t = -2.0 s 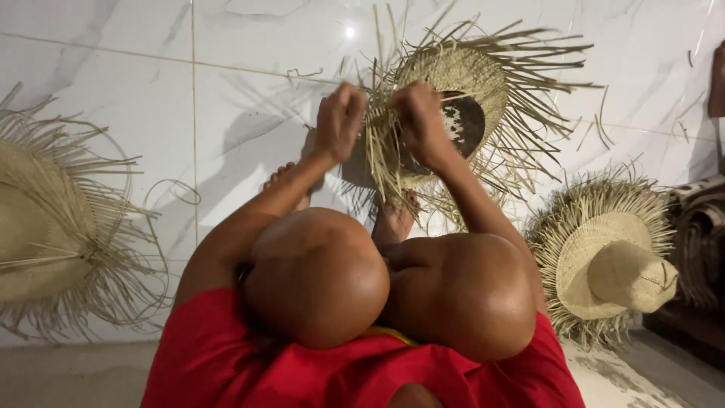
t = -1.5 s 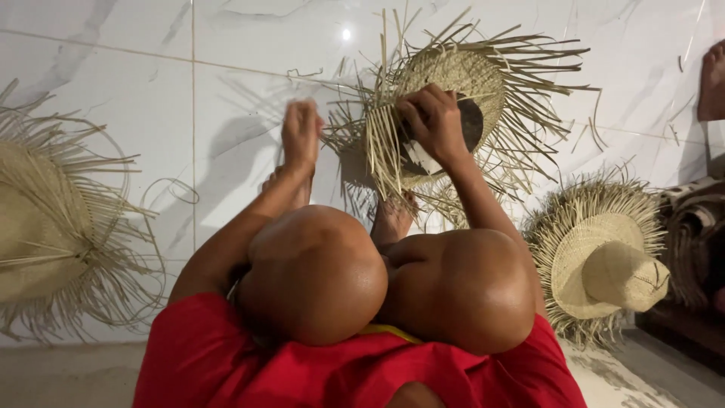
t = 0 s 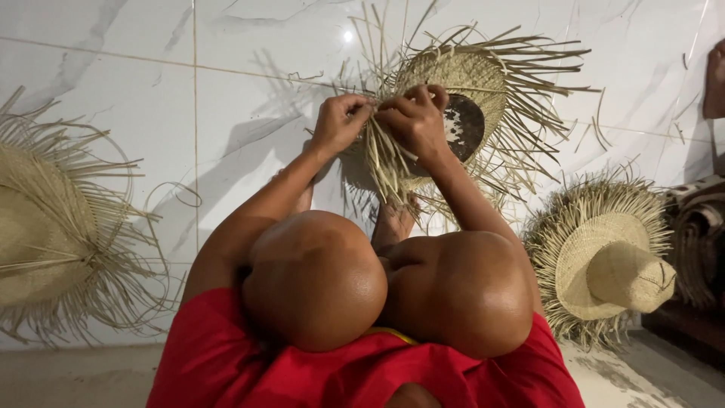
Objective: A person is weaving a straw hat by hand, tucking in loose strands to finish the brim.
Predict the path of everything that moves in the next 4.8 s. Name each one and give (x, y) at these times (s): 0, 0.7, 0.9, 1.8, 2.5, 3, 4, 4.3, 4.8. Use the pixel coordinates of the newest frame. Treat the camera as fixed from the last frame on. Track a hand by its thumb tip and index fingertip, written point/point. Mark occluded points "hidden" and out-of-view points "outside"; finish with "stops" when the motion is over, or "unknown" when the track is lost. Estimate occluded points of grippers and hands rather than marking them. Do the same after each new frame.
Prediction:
left hand: (370, 111)/(374, 108) (376, 107)/(374, 107) (375, 115)/(376, 113) (375, 105)/(375, 106) (379, 111)/(374, 111) (382, 108)/(374, 111) (390, 133)/(389, 126) (402, 118)/(390, 115) (395, 117)/(390, 116)
right hand: (372, 111)/(377, 117) (374, 115)/(379, 120) (375, 97)/(380, 96) (378, 114)/(383, 116) (390, 124)/(394, 126) (397, 204)/(398, 207) (338, 153)/(323, 154) (397, 138)/(399, 130) (407, 130)/(410, 125)

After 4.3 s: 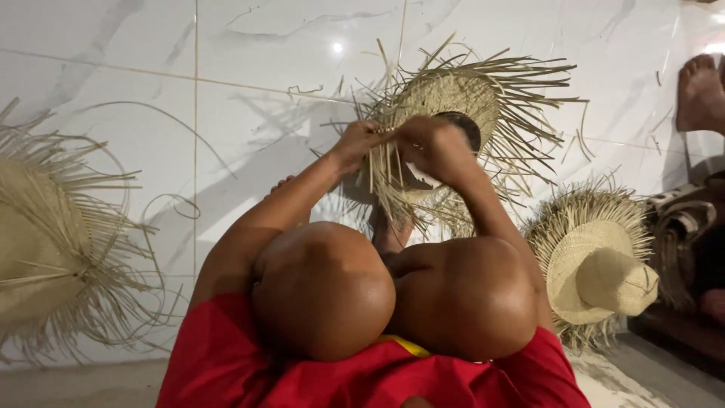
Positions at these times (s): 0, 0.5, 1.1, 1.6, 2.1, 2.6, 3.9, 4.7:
left hand: (400, 130)/(387, 127) (393, 129)/(388, 127) (395, 127)/(383, 125) (391, 126)/(382, 130) (358, 132)/(365, 137) (369, 130)/(367, 128) (374, 126)/(374, 123) (376, 122)/(369, 123)
right hand: (397, 148)/(399, 140) (405, 141)/(408, 137) (400, 129)/(402, 125) (400, 130)/(401, 127) (331, 144)/(335, 149) (412, 136)/(406, 115) (377, 135)/(384, 135) (377, 122)/(384, 121)

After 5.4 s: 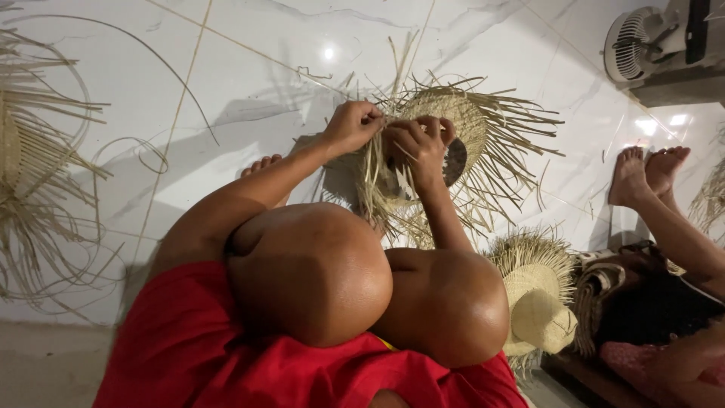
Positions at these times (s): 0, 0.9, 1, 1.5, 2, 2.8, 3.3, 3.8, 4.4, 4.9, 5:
left hand: (386, 124)/(385, 121) (388, 121)/(382, 120) (387, 121)/(383, 123) (386, 124)/(385, 123) (389, 127)/(383, 125) (392, 126)/(386, 122) (395, 124)/(379, 130) (394, 124)/(376, 132) (395, 126)/(380, 136) (396, 126)/(381, 122) (394, 128)/(385, 126)
right hand: (386, 134)/(386, 134) (391, 131)/(392, 124) (396, 126)/(401, 120) (393, 120)/(400, 117) (399, 114)/(405, 114) (401, 114)/(412, 110) (400, 120)/(402, 117) (403, 136)/(408, 135) (413, 119)/(420, 111) (401, 127)/(404, 126) (410, 121)/(412, 124)

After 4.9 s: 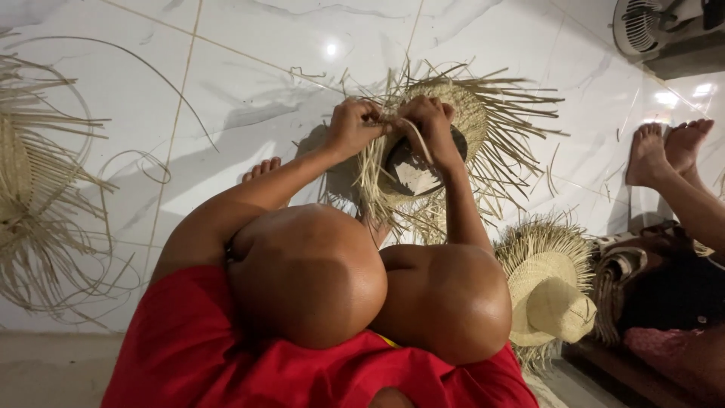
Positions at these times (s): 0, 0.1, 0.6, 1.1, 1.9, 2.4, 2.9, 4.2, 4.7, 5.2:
left hand: (389, 124)/(374, 120) (389, 126)/(379, 124) (390, 108)/(378, 91) (384, 117)/(371, 139) (370, 125)/(371, 117) (372, 116)/(367, 113) (376, 121)/(375, 115) stops
right hand: (393, 124)/(398, 124) (402, 118)/(404, 121) (377, 122)/(375, 121) (325, 142)/(321, 143) (390, 132)/(383, 116) (375, 117)/(386, 115) (380, 122)/(377, 124) (386, 121)/(380, 122) (391, 109)/(399, 102) (392, 126)/(382, 130)

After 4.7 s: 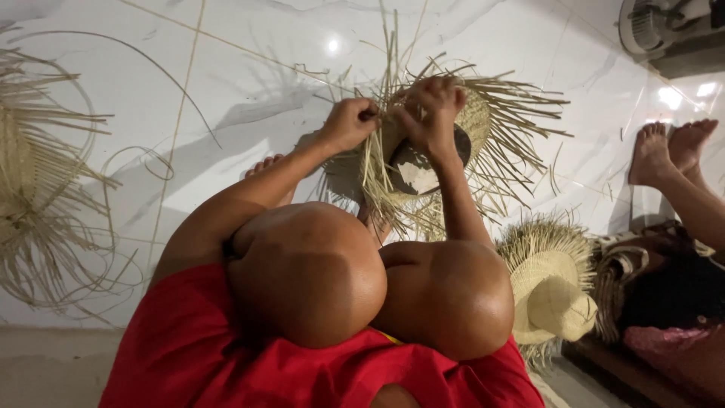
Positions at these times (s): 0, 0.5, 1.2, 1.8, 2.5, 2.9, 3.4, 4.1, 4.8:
left hand: (380, 120)/(377, 116) (381, 119)/(380, 119) (384, 122)/(382, 122) (386, 121)/(377, 128) (387, 122)/(379, 129) (391, 116)/(374, 131) (391, 123)/(378, 130) (391, 132)/(383, 131) (392, 140)/(382, 135)
right hand: (393, 109)/(401, 101) (394, 125)/(384, 130) (391, 117)/(395, 119) (398, 129)/(398, 130) (391, 136)/(390, 125) (394, 126)/(393, 129) (397, 103)/(403, 108) (390, 152)/(392, 148) (394, 140)/(396, 132)

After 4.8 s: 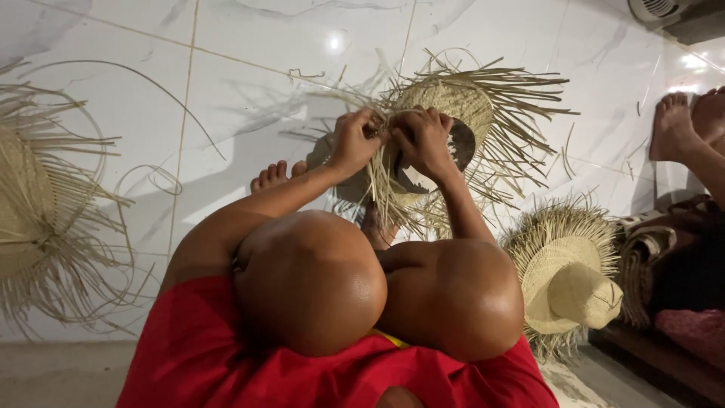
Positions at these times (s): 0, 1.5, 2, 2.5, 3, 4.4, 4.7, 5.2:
left hand: (390, 134)/(380, 130) (370, 127)/(368, 122) (371, 126)/(374, 120) (370, 119)/(374, 119) (373, 125)/(373, 120) (381, 127)/(380, 123) (378, 118)/(376, 119) (386, 124)/(381, 122)
right hand: (392, 134)/(394, 126) (373, 122)/(388, 118) (370, 122)/(389, 121) (374, 130)/(371, 128) (382, 124)/(385, 121) (383, 118)/(385, 118) (380, 130)/(387, 132) (398, 112)/(399, 108)

